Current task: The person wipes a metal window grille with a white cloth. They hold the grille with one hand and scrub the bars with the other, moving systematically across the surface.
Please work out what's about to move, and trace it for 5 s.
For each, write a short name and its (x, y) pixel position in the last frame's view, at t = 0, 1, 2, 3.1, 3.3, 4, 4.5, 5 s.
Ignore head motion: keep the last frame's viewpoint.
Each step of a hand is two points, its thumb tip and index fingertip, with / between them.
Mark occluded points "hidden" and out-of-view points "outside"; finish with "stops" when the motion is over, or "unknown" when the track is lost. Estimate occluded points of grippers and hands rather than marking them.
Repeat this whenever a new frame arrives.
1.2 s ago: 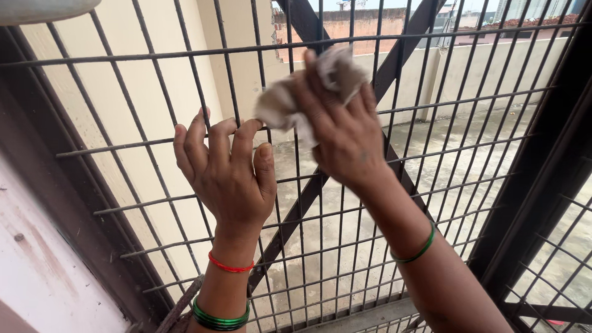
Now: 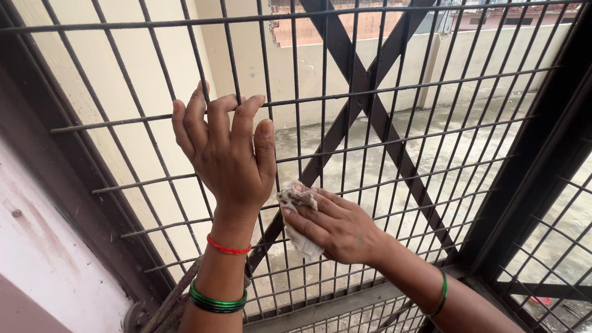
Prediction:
white cloth: (301, 217) (422, 113) (391, 166) (283, 226) (386, 111) (358, 104) (394, 91) (380, 113)
left hand: (264, 121)/(260, 101) (276, 126)/(260, 102) (271, 124)/(260, 102) (269, 130)/(256, 105) (266, 130)/(252, 106) (263, 133)/(252, 104) stops
right hand: (303, 214)/(289, 192) (389, 123)/(408, 92) (363, 185)/(361, 152) (270, 245)/(262, 213) (353, 151)/(363, 103) (285, 155)/(319, 95) (342, 137)/(365, 90) (337, 155)/(360, 102)

